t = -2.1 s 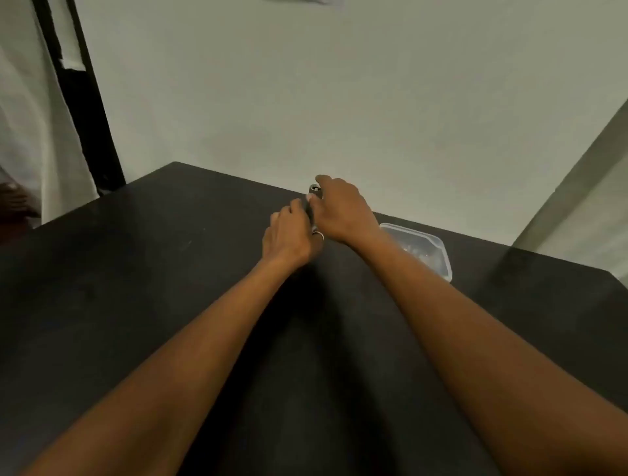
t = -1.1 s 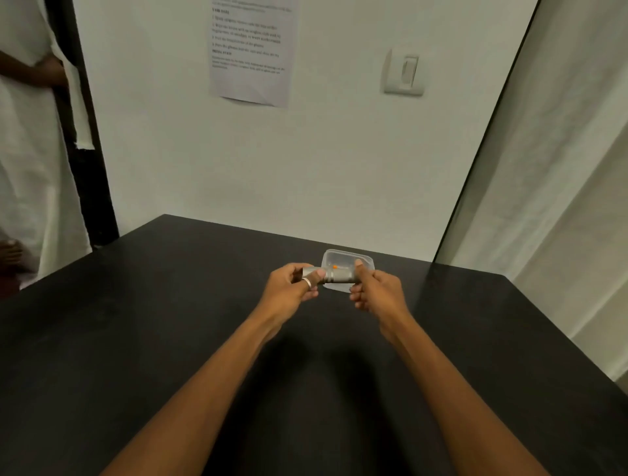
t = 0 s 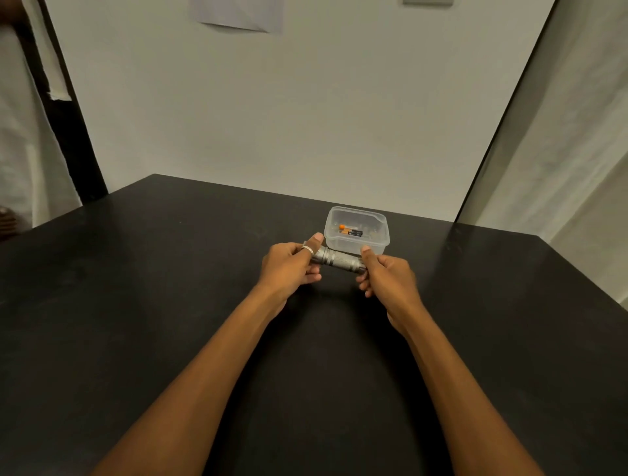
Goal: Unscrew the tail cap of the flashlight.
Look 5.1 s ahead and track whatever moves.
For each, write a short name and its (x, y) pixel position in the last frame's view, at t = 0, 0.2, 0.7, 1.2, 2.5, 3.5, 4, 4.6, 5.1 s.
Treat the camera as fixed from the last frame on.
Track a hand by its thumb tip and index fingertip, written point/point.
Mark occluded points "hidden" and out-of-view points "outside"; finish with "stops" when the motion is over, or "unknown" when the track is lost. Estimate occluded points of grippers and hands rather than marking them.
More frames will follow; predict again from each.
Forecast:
right hand: (367, 245)/(356, 267) (365, 248)/(356, 260) (363, 244)/(355, 257) (360, 254)/(355, 257) (358, 258)/(357, 248) (358, 252)/(356, 248) (359, 246)/(353, 255) (358, 252)/(354, 255) (358, 251)/(354, 255)

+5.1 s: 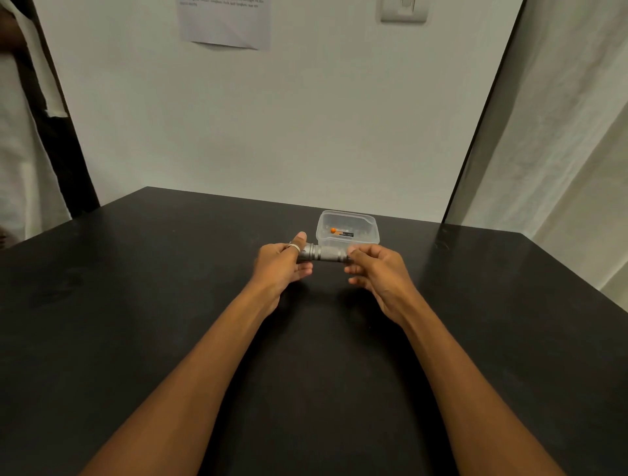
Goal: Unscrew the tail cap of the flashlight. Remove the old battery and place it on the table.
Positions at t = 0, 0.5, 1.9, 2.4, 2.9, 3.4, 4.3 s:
silver flashlight body: (319, 253) (318, 253) (312, 246) (313, 239) (310, 231) (314, 238) (286, 240)
silver tail cap: (350, 255) (352, 256) (365, 278) stops
left hand: (302, 234)/(307, 250) (303, 234)/(308, 249) (296, 231)/(302, 244) (301, 221)/(304, 231) (307, 224)/(291, 207) (325, 268)/(324, 229) (298, 246)/(280, 247)
right hand: (349, 249)/(345, 253) (351, 245)/(344, 256) (365, 256)/(369, 243) (339, 248)/(339, 242) (330, 256)/(329, 246) (342, 250)/(340, 244) (373, 237)/(374, 235)

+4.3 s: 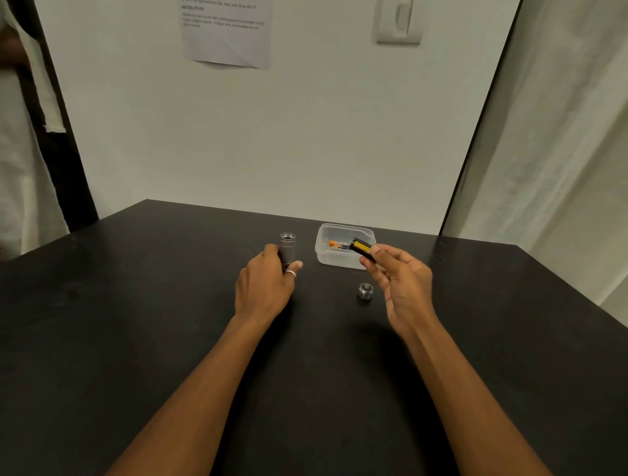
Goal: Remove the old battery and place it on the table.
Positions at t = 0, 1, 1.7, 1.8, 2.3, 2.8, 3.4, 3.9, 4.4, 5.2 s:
black battery holder: (364, 250) (345, 270) (339, 262) (339, 262) (335, 266) (336, 266) (334, 268) (338, 272) (330, 273) (333, 267)
yellow and silver battery: (363, 247) (344, 269) (338, 264) (337, 264) (333, 268) (335, 267) (335, 268) (339, 270) (331, 271) (386, 279)
left hand: (298, 260)/(280, 261) (340, 266)/(350, 268) (332, 264)/(341, 263) (332, 263)/(341, 263) (333, 263)/(343, 266) (331, 264)/(341, 266) (330, 264)/(338, 265) (333, 268)/(343, 272) (330, 265)/(342, 266) (328, 262)/(337, 267)
right hand: (372, 251)/(373, 249) (351, 253)/(347, 249) (327, 278)/(342, 254) (328, 276)/(342, 253) (331, 281)/(339, 273) (328, 281)/(342, 260) (330, 277)/(340, 262) (333, 285)/(342, 263) (329, 281)/(327, 267) (390, 280)/(387, 286)

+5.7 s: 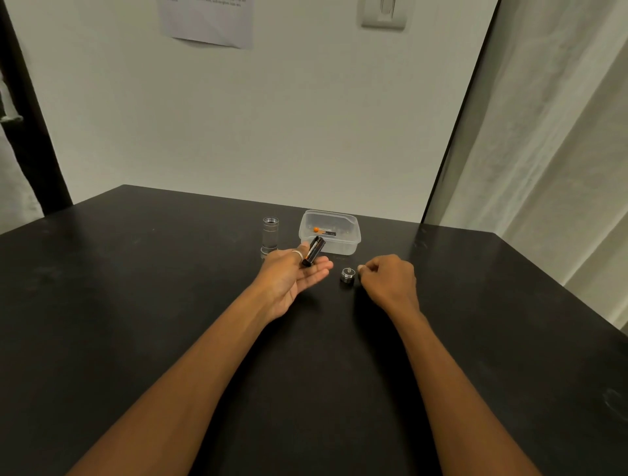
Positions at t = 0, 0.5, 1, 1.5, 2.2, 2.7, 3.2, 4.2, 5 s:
black and orange battery: hidden (320, 248) (322, 248) (321, 254) (324, 251) (373, 275) hidden hidden hidden
left hand: (307, 246)/(319, 252) (303, 249)/(319, 253) (306, 245)/(325, 250) (311, 247)/(328, 255) (315, 248)/(332, 255) (307, 246)/(321, 255) (307, 247)/(324, 257) stops
right hand: (363, 266)/(364, 283) (371, 258)/(374, 282) (315, 268)/(322, 238) (314, 270)/(326, 247) (322, 248)/(331, 241) (372, 259)/(374, 258) (364, 262)/(363, 268) (317, 262)/(323, 236) (315, 263)/(326, 233)

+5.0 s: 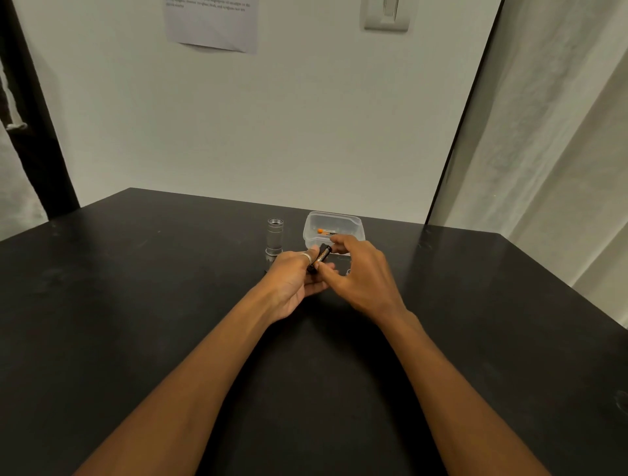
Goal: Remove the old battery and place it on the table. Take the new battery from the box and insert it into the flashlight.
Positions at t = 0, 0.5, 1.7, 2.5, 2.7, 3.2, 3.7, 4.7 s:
orange and silver battery: (322, 256) hidden (390, 260) (374, 281) stops
black and orange battery: (329, 233) (329, 233) (329, 233) (329, 233) (329, 233) (329, 233) (323, 232) (328, 246)
right hand: (319, 264)/(331, 234) (321, 270)/(331, 239) (393, 242)/(391, 251) (376, 246)/(382, 274) (363, 233)/(361, 247) (340, 223)/(333, 225) (327, 229)/(324, 228) (331, 246)/(333, 245)

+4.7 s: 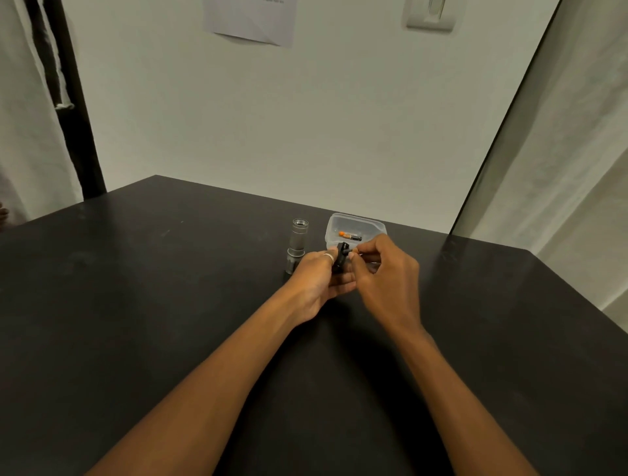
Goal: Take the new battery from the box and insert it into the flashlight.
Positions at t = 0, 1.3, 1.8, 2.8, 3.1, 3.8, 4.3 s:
black battery holder: (341, 257) (350, 258) (346, 257) (356, 260) (352, 258) (344, 257) (346, 257)
left hand: (334, 249)/(357, 256) (345, 251)/(359, 256) (338, 247)/(357, 253) (350, 254)/(363, 255) (344, 256)/(360, 256) (337, 255)/(349, 254) (339, 256)/(351, 255)
right hand: (356, 253)/(359, 252) (341, 269)/(355, 243) (338, 272)/(351, 234) (348, 275)/(356, 234) (344, 271)/(356, 234) (363, 230)/(355, 231) (350, 234)/(352, 235)

